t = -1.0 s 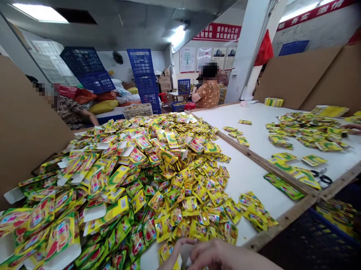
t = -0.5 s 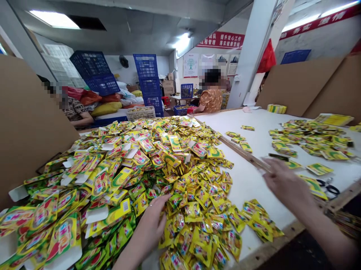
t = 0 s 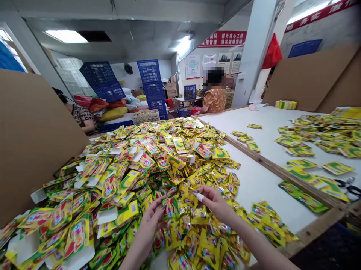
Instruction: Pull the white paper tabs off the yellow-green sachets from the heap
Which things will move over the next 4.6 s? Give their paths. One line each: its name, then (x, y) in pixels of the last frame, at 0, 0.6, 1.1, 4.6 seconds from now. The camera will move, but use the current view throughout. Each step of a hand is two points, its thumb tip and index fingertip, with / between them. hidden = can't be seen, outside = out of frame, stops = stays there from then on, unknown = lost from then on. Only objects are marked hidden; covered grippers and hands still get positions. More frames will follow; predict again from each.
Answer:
right hand: (196, 196)/(194, 197) (187, 219)/(190, 220) (184, 229)/(186, 224) (259, 160)/(253, 158)

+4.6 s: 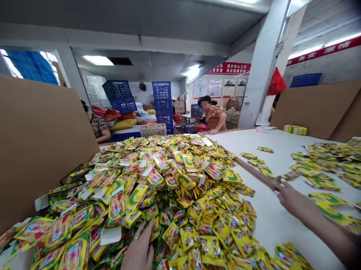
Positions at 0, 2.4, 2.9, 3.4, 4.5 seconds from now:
yellow-green carton: hidden (182, 249) outside outside hidden
bunch of yellow and green sachets: hidden (207, 223) (204, 256) hidden hidden
left hand: (149, 241)/(153, 218) (191, 259)/(187, 246) outside/(209, 263) unknown
right hand: (279, 189)/(272, 186) (209, 230)/(207, 226) (224, 266)/(204, 268) outside (179, 225)/(180, 226)

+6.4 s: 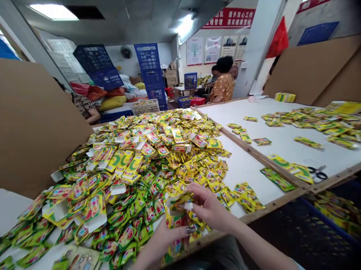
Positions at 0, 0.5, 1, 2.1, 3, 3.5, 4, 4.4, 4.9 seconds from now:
yellow-green carton: (176, 218) (187, 244) hidden hidden hidden hidden hidden hidden hidden
yellow-green carton: hidden hidden hidden (133, 162) (137, 162) (160, 175) (166, 181) (172, 191) hidden
bunch of yellow and green sachets: (182, 202) (188, 229) hidden hidden hidden hidden hidden hidden hidden
bunch of yellow and green sachets: hidden hidden hidden (166, 185) (181, 179) (168, 187) (168, 171) (176, 186) hidden
left hand: (194, 231)/(190, 224) (195, 267)/(196, 237) (171, 217)/(173, 205) (146, 187)/(147, 184) (139, 170)/(135, 161) (161, 181)/(157, 167) (178, 188)/(175, 181) (183, 205)/(185, 190) (180, 196)/(179, 183)
right hand: (186, 205)/(183, 205) (205, 227)/(196, 239) unknown

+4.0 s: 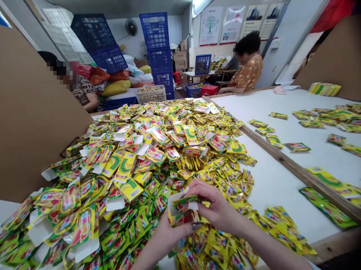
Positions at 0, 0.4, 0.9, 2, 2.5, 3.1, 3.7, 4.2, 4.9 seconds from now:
yellow-green carton: (180, 213) (188, 231) hidden hidden hidden hidden hidden hidden hidden
yellow-green carton: hidden hidden hidden hidden hidden (162, 186) (185, 225) (191, 245) (302, 141)
bunch of yellow and green sachets: (185, 201) (194, 220) hidden hidden hidden hidden hidden hidden hidden
bunch of yellow and green sachets: hidden hidden hidden (179, 215) (197, 204) (210, 210) (192, 215) hidden hidden
left hand: (197, 225)/(191, 206) (203, 249)/(203, 218) (197, 229)/(195, 203) (171, 204)/(179, 203) (165, 172)/(161, 168) (164, 180)/(162, 176) (199, 241)/(195, 217) unknown
right hand: (192, 203)/(186, 200) (211, 225)/(195, 224) unknown

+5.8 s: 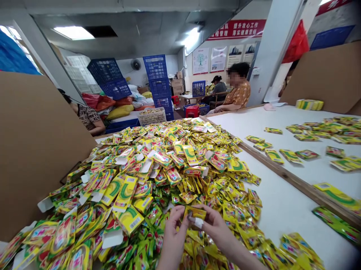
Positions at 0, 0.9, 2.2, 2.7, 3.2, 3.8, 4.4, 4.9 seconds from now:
yellow-green carton: hidden hidden (270, 181) (266, 173) stops
yellow-green carton: hidden hidden hidden (174, 179) (174, 179) (174, 179) (171, 179) (182, 253)
bunch of yellow and green sachets: (195, 216) (222, 204) hidden hidden hidden hidden hidden hidden
bunch of yellow and green sachets: hidden hidden hidden (199, 206) (189, 223) (198, 225) (211, 235) (194, 245)
right hand: (194, 218)/(193, 205) (220, 207)/(217, 198) (284, 195)/(277, 185) (204, 207)/(203, 207) (193, 253)/(185, 244) (200, 234)/(194, 218) (209, 241)/(211, 240) (199, 253)/(196, 246)

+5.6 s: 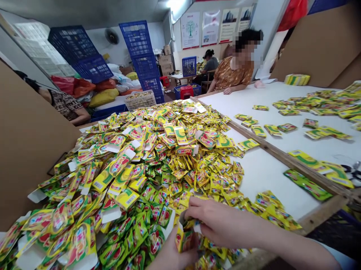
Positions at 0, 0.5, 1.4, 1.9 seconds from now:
yellow-green carton: (185, 236) (211, 237) (279, 156) (279, 156)
bunch of yellow and green sachets: hidden hidden (182, 196) (177, 215)
left hand: (203, 253)/(196, 228) (217, 257)/(211, 221) (158, 198)/(156, 199) (180, 222)/(179, 210)
right hand: (205, 226)/(188, 226) (230, 220)/(221, 225) (195, 197)/(187, 195) (193, 213)/(186, 216)

